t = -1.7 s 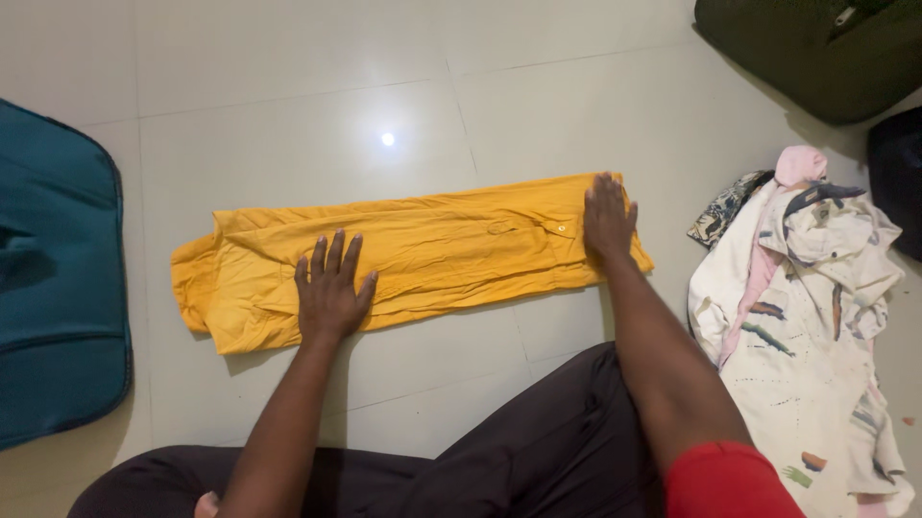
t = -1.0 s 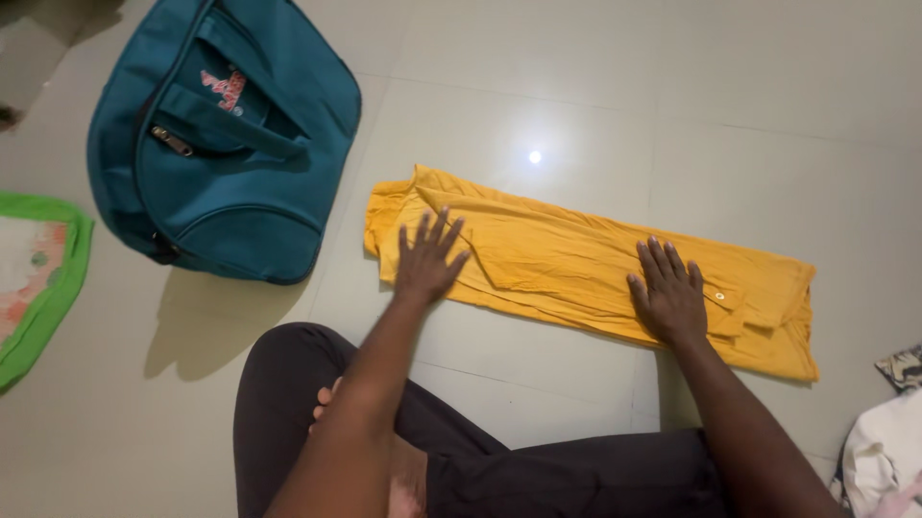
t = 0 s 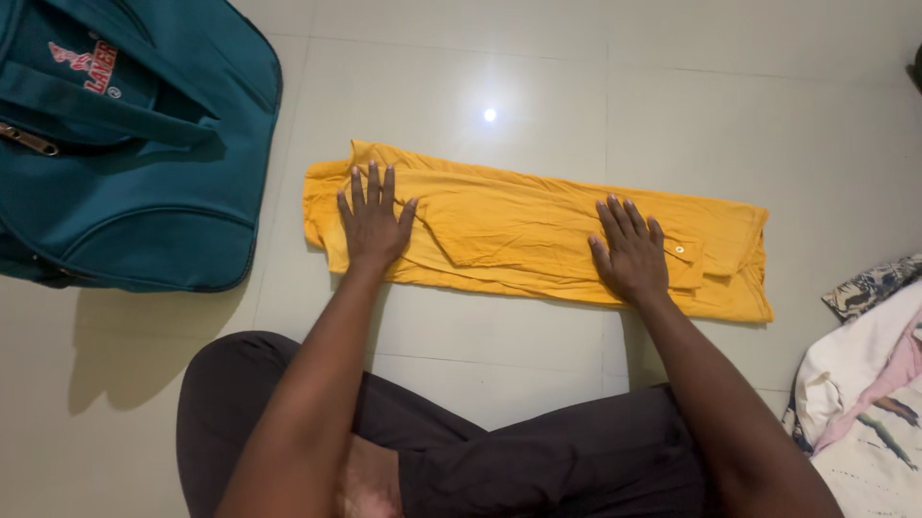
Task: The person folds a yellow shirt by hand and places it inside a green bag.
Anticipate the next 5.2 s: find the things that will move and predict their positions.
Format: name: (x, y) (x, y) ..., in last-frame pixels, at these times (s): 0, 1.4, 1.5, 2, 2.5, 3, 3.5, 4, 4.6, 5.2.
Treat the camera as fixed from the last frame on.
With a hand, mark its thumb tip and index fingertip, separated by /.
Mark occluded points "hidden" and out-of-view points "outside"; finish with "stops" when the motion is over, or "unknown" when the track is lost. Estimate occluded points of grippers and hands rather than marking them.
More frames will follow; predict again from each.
yellow button-up shirt: (533, 237) (524, 233) (528, 233) (536, 231) (537, 237) (551, 232) (465, 223) (457, 218) (454, 210) (435, 215)
left hand: (418, 201)/(392, 163) (497, 247)/(493, 202) (499, 248)/(495, 203) (495, 244)/(492, 198) (691, 276)/(673, 221) (580, 213)/(603, 197) (533, 216)/(558, 201) (531, 219)/(552, 202) (483, 197)/(496, 180) (470, 221)/(465, 209)
right hand: (593, 238)/(602, 201) (748, 271)/(765, 295) (742, 270)/(760, 290) (735, 269)/(738, 262) (741, 267)/(742, 269) (721, 220)/(718, 200) (627, 205)/(619, 188) (565, 229)/(570, 197) (540, 239)/(552, 201) (570, 227)/(594, 206)

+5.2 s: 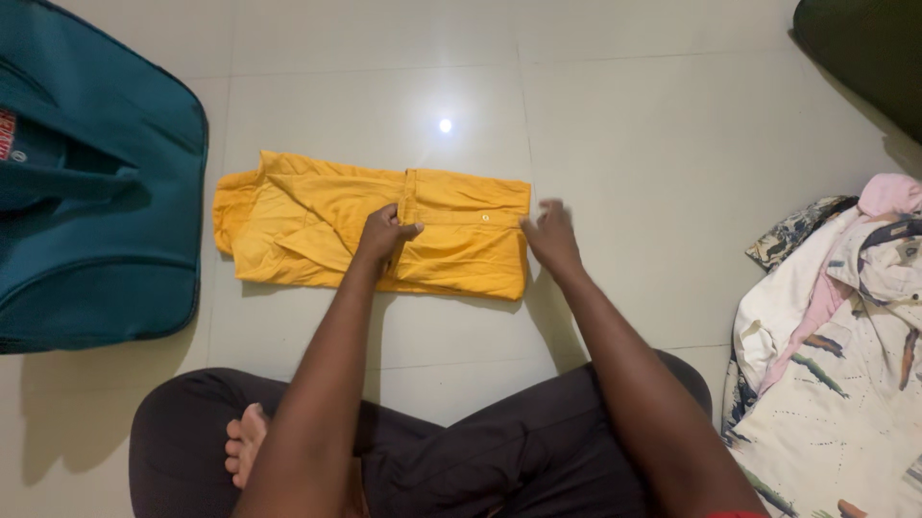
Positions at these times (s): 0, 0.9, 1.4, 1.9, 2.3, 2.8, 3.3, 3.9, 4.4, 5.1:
yellow button-up shirt: (377, 227) (373, 225) (375, 228) (367, 231) (371, 230) (526, 241) (479, 239) (460, 251) (454, 251) (447, 242)
left hand: (422, 229)/(417, 218) (415, 222)/(395, 206) (415, 222)/(393, 202) (430, 218)/(416, 181) (447, 228)/(419, 188) (551, 270)/(543, 231) (485, 244)/(509, 233) (436, 250)/(472, 227) (390, 238)/(427, 228) (433, 274)/(421, 259)
right hand: (519, 223)/(540, 201) (505, 229)/(506, 234) (474, 235)/(498, 193) (467, 246)/(487, 202) (503, 212)/(528, 195) (650, 238)/(655, 236) (495, 234)/(521, 216) (501, 222)/(503, 186) (482, 237)/(479, 201) (498, 209)/(521, 192)

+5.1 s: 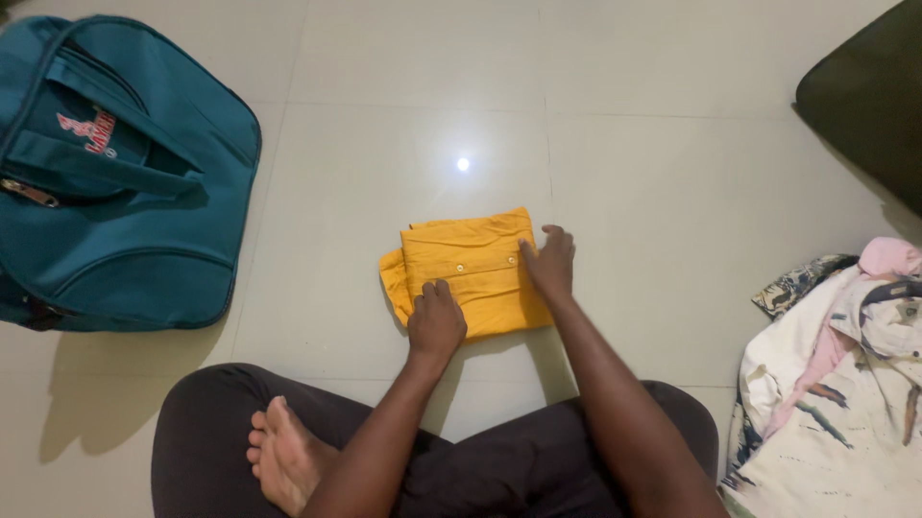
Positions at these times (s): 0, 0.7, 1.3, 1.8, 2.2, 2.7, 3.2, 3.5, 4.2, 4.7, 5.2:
yellow button-up shirt: (468, 275) (480, 258) (479, 300) (478, 296) (483, 287) (482, 290) (484, 287) (484, 280) (484, 280) (484, 280) (481, 287)
left hand: (453, 303)/(443, 288) (403, 239)/(454, 226) (447, 283)/(431, 275) (435, 260)/(421, 257) (438, 257)/(432, 250) (436, 266)/(428, 251) (431, 259)/(416, 242) (454, 260)/(450, 248) (434, 247)/(431, 238) (459, 237)/(456, 229) (463, 263)/(463, 257)
right hand: (518, 248)/(539, 235) (485, 329)/(458, 303) (454, 420)/(443, 355) (533, 257)/(549, 259) (543, 264)/(543, 264) (537, 268)/(547, 259) (557, 256)/(566, 246) (539, 251)/(540, 254) (540, 248)/(539, 249) (538, 237)/(535, 235) (496, 277)/(498, 274)

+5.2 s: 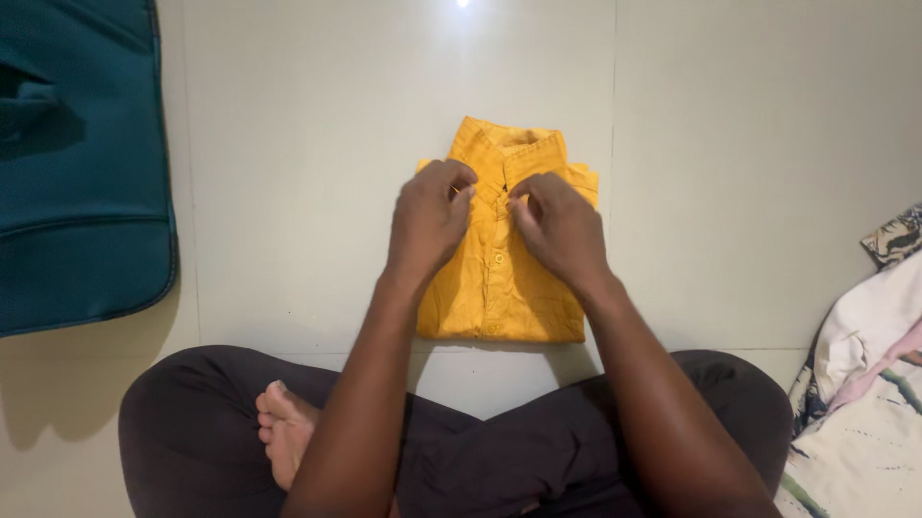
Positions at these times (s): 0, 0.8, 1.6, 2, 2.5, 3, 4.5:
left hand: (470, 187)/(469, 177) (490, 205)/(478, 193) (479, 173)/(493, 125) (469, 177)/(481, 128) (492, 156)/(471, 152) (448, 172)/(439, 138) (442, 161)/(447, 147)
right hand: (515, 205)/(518, 198) (511, 220)/(526, 222) (526, 181)/(520, 127) (530, 172)/(537, 170) (549, 173)/(571, 139) (565, 175)/(565, 175) (577, 181)/(568, 157)

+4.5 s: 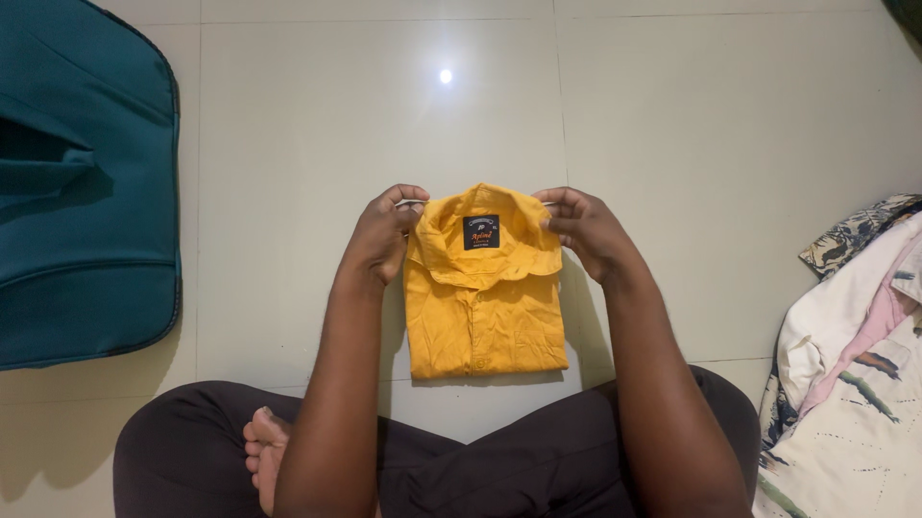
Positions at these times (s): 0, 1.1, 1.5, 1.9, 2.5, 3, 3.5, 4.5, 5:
left hand: (422, 210)/(427, 198) (442, 222)/(425, 215) (435, 217)/(434, 209) (425, 223)/(443, 203) (462, 234)/(458, 226) (469, 239)/(459, 217) (476, 248)/(460, 238) (406, 223)/(401, 209) (418, 225)/(417, 217)
right hand: (544, 222)/(535, 202) (517, 236)/(542, 224) (523, 226)/(540, 226) (519, 227)/(529, 201) (514, 250)/(502, 242) (492, 259)/(486, 227) (510, 244)/(508, 240) (530, 222)/(529, 209) (538, 225)/(541, 208)

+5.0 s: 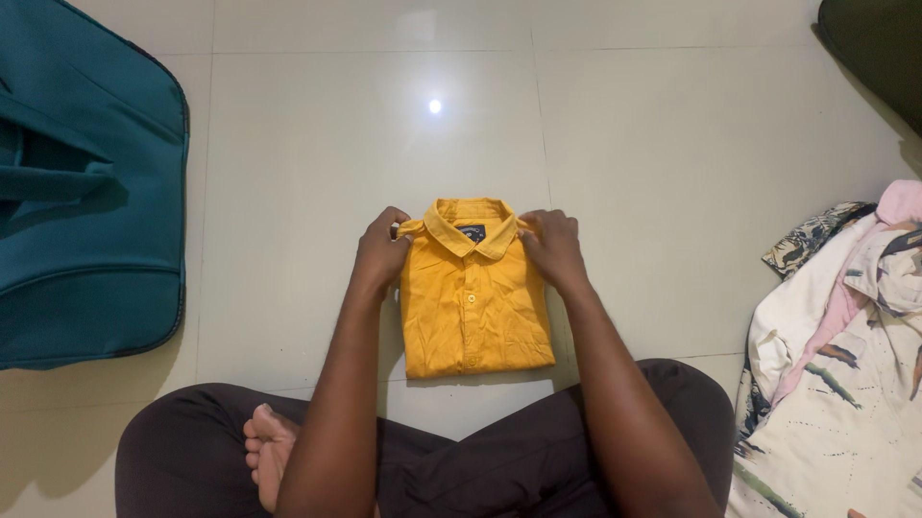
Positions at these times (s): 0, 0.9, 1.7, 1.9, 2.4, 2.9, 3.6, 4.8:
left hand: (411, 235)/(410, 227) (408, 239)/(392, 213) (459, 232)/(460, 232) (458, 229)/(458, 226) (455, 248)/(454, 229) (458, 243)/(458, 235) (458, 238)/(463, 232) (465, 250)/(463, 243)
right hand: (524, 234)/(526, 220) (525, 235)/(541, 215) (480, 252)/(479, 242) (473, 253)/(476, 231) (480, 259)/(480, 254) (480, 264)/(476, 246) (466, 263)/(484, 248) (480, 248)/(480, 254)

